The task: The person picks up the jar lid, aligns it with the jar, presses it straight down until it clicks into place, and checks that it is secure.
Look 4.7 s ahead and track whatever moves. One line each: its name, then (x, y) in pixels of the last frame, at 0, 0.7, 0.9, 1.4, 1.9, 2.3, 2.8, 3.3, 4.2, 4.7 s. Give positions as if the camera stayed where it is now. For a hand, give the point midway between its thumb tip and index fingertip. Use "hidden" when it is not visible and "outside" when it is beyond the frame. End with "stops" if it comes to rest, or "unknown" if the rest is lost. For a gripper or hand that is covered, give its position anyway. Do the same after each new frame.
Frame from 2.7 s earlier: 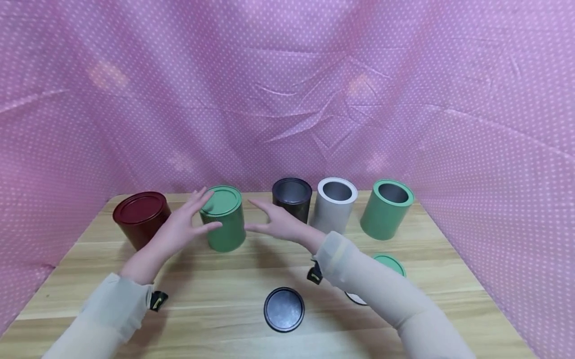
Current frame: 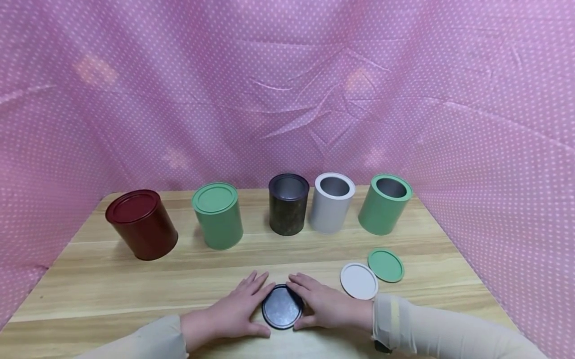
black round lid: (282, 306) (282, 306) (282, 305) (283, 307) (283, 303) (283, 297) (283, 285) (282, 269) (290, 238) (289, 220)
left hand: (270, 306) (270, 303) (270, 304) (269, 307) (270, 303) (271, 296) (272, 283) (270, 267) (275, 236) (272, 216)

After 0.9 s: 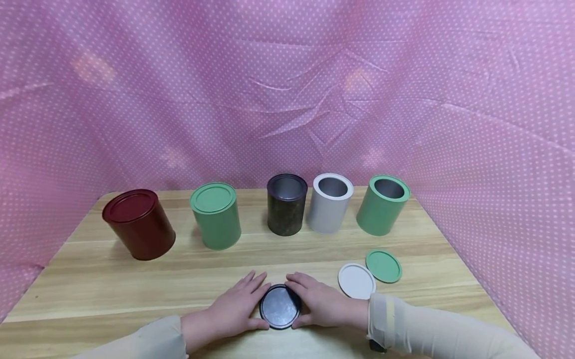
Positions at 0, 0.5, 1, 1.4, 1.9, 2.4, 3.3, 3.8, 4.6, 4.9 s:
black round lid: (279, 306) (280, 307) (280, 303) (280, 298) (280, 285) (280, 270) (287, 238) (287, 220) (288, 195) (291, 190)
left hand: (267, 305) (267, 307) (267, 304) (268, 297) (270, 283) (267, 267) (273, 235) (270, 216) (271, 193) (275, 188)
right hand: (284, 303) (284, 304) (284, 301) (283, 296) (283, 284) (283, 268) (294, 236) (293, 219) (295, 196) (296, 189)

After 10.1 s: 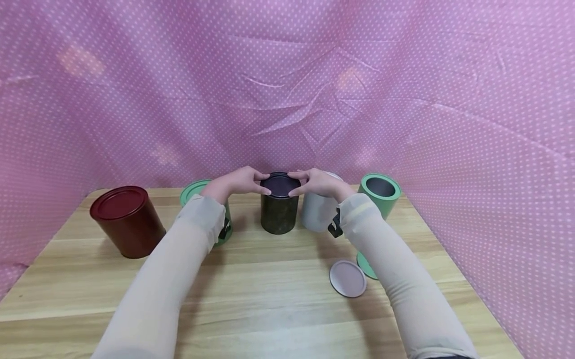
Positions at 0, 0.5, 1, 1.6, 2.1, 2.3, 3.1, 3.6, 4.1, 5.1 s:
left hand: (266, 184) (264, 182) (265, 183) (268, 185) (270, 178) (278, 185) (321, 240) (324, 265) (327, 270) (329, 275)
right hand: (284, 184) (281, 182) (283, 183) (284, 185) (306, 172) (318, 180) (350, 239) (350, 263) (349, 273) (348, 277)

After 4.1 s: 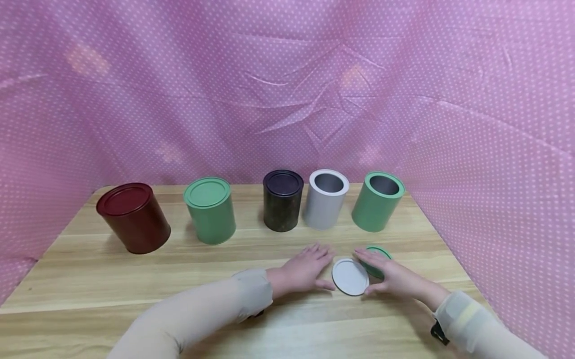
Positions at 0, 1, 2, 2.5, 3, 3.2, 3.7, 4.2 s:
white round lid: (350, 276) (349, 276) (353, 278) (350, 275) (348, 272) (348, 268) (344, 254) (340, 233)
left hand: (332, 269) (333, 274) (337, 278) (334, 276) (331, 277) (331, 273) (333, 252) (324, 231)
right hand: (354, 272) (353, 276) (355, 278) (352, 276) (350, 274) (350, 268) (347, 256) (344, 234)

